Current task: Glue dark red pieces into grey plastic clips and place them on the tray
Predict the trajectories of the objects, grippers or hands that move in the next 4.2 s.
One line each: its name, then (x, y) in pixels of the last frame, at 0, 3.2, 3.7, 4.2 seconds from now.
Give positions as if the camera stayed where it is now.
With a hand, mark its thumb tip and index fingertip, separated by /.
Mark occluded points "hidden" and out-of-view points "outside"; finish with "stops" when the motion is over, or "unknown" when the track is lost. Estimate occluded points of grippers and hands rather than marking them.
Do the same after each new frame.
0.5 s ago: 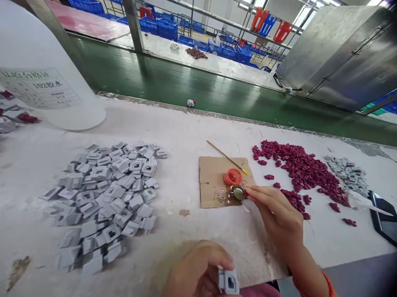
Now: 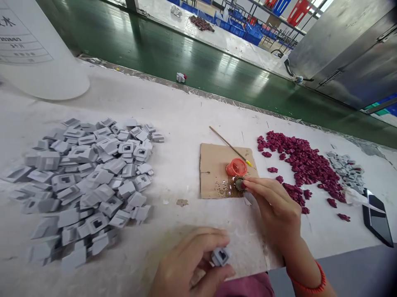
dark red piece: hidden (269, 203) (245, 186) (253, 192)
left hand: (228, 263)/(230, 244) (238, 262)/(227, 223) unknown
right hand: (253, 187)/(243, 183) (274, 208)/(267, 198) (255, 190)/(243, 181) (260, 201)/(254, 191)

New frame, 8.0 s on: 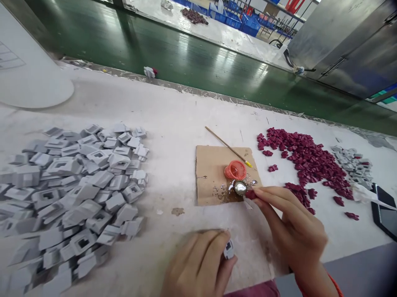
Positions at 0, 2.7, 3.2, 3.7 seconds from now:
grey plastic clip: hidden hidden (213, 261) (228, 252)
dark red piece: hidden hidden (300, 226) (247, 190)
left hand: (228, 254)/(229, 238) (147, 159)/(149, 155) (192, 279)/(216, 264) (226, 259)/(229, 250)

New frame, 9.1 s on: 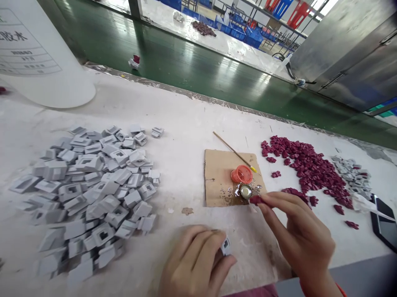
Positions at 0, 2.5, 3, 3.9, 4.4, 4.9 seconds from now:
grey plastic clip: hidden (244, 208) (239, 227) (231, 254) (224, 245) (225, 244)
dark red piece: hidden hidden (286, 221) (274, 209) (252, 193) (248, 192)
left hand: (233, 254)/(230, 241) (238, 196)/(236, 195) unknown

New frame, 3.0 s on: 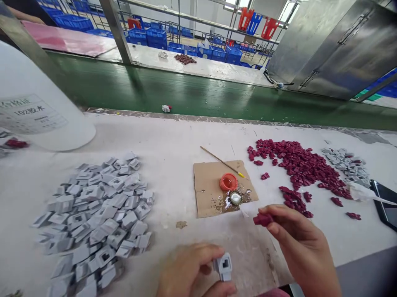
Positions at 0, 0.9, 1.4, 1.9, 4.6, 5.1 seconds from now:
grey plastic clip: (218, 231) (220, 260) (214, 252) (217, 252) hidden hidden
dark red piece: (263, 219) (256, 210) (236, 198) (234, 198) hidden hidden
grey plastic clip: hidden hidden hidden hidden (135, 157) (179, 202)
right hand: (268, 223)/(267, 214) (260, 215)/(254, 204) (244, 202)/(236, 197) (242, 201)/(233, 198) unknown

